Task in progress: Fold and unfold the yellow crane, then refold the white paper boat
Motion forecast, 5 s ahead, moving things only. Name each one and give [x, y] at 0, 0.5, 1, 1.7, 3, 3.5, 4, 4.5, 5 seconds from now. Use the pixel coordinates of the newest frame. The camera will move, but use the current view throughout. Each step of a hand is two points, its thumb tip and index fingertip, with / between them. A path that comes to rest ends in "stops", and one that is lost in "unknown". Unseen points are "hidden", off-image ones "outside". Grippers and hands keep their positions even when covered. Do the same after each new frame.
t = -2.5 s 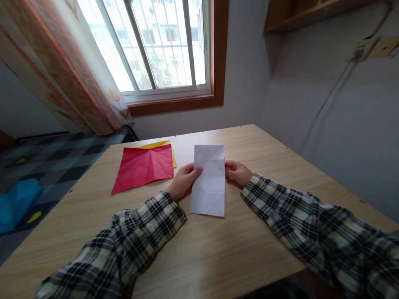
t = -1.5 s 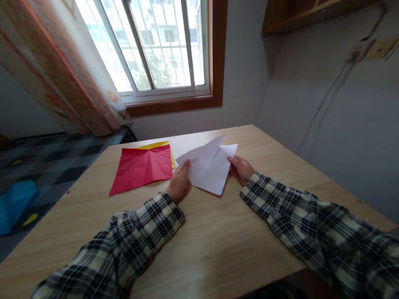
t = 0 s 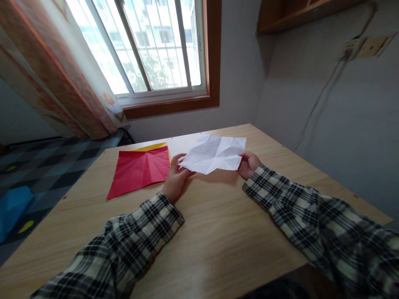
white origami paper: [214, 154] [216, 167] [209, 168] [209, 166] [209, 163] [209, 163] [209, 165] [210, 168] [208, 169]
left hand: [193, 169]/[185, 155] [200, 174]/[195, 164] [197, 171]/[194, 166] [198, 176]/[197, 169] [201, 173]/[194, 168] [201, 168]/[199, 160] [207, 171]/[208, 181] [207, 175]/[208, 178] [208, 177]/[209, 178]

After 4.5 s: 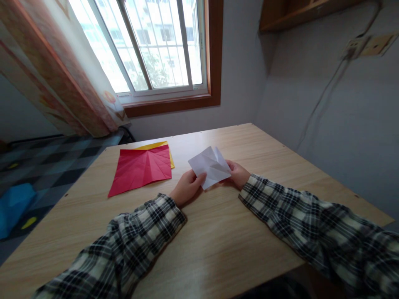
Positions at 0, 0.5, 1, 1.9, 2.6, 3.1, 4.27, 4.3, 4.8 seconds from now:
left hand: [207, 174]/[208, 176] [209, 175]/[209, 177] [209, 172]/[210, 171] [211, 168]/[210, 170] [207, 166]/[214, 168] [217, 179]/[218, 172] [198, 160]/[204, 161] stops
right hand: [214, 173]/[212, 169] [212, 176]/[211, 173] [210, 182]/[209, 180] [211, 180]/[209, 182] [212, 167]/[214, 177] [213, 165]/[214, 175] [213, 168]/[219, 175] [213, 168]/[219, 175] [213, 168]/[217, 165]

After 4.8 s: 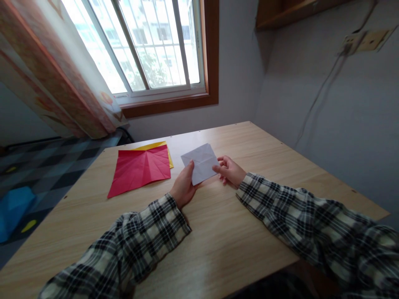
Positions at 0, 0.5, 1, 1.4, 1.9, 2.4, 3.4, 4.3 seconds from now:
white origami paper: [201, 164] [203, 160] [203, 157] [210, 162] [209, 161] [208, 160] [211, 167] [213, 168]
left hand: [195, 159]/[201, 159] [205, 166]/[210, 166] [207, 167]/[211, 177] [214, 173]/[213, 186] [214, 173]/[208, 190] [213, 172]/[208, 190] [207, 167]/[205, 183] [206, 166]/[203, 181]
right hand: [211, 166]/[216, 164] [216, 161]/[218, 169] [218, 161]/[219, 171] [213, 170]/[219, 182] [216, 164]/[223, 180] [216, 164]/[221, 180] [215, 169]/[213, 176] [217, 161]/[211, 165]

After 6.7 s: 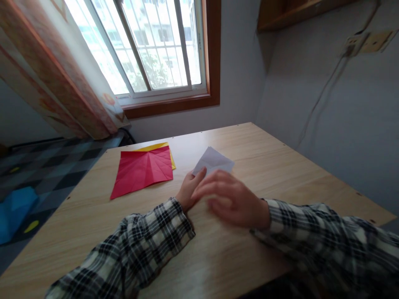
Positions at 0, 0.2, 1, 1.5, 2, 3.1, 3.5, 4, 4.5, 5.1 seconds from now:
white origami paper: [213, 165] [214, 169] [215, 170] [214, 169] [213, 164] [214, 177] stops
left hand: [208, 168]/[212, 172] [209, 168]/[213, 172] [210, 169]/[215, 171] [212, 173]/[213, 168] [201, 165]/[205, 164] [203, 180]/[209, 175] [204, 181]/[208, 168] [206, 183]/[208, 167] [207, 182]/[213, 176] [207, 183]/[217, 180]
right hand: [210, 213]/[194, 207] [223, 165]/[220, 151] [224, 168]/[224, 164] [226, 167]/[224, 164] [231, 166]/[223, 167] [227, 175]/[219, 176] [226, 177]/[221, 176] [225, 175]/[222, 176] [227, 177]/[221, 178] [230, 178]/[220, 180]

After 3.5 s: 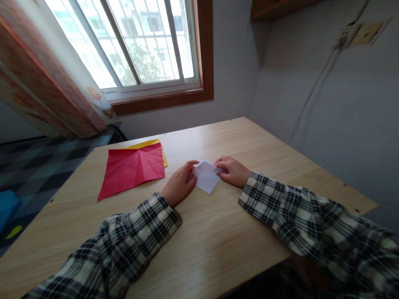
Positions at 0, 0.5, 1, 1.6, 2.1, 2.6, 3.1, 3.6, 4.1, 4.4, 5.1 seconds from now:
left hand: [196, 178]/[200, 165] [197, 180]/[200, 164] [199, 179]/[204, 173] [199, 180]/[209, 177] [204, 185]/[208, 178] [207, 188]/[213, 184] stops
right hand: [218, 173]/[213, 173] [217, 171]/[214, 172] [219, 173]/[213, 175] [222, 174]/[212, 177] [222, 175]/[214, 175] [221, 175]/[214, 175] [227, 174]/[216, 177] [229, 172]/[219, 177] [232, 170]/[224, 175] [223, 173]/[212, 172] [216, 180]/[211, 179]

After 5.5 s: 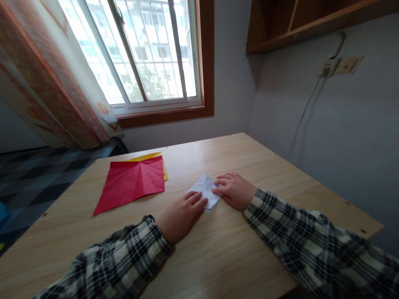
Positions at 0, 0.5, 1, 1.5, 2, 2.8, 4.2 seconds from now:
left hand: [205, 209]/[209, 204] [197, 211]/[200, 202] [205, 220]/[213, 207] stops
right hand: [220, 195]/[213, 194] [221, 195]/[213, 194] [220, 194]/[213, 194] [220, 195]/[213, 193] [222, 197]/[217, 201] [219, 183]/[216, 175] [223, 190]/[215, 189]

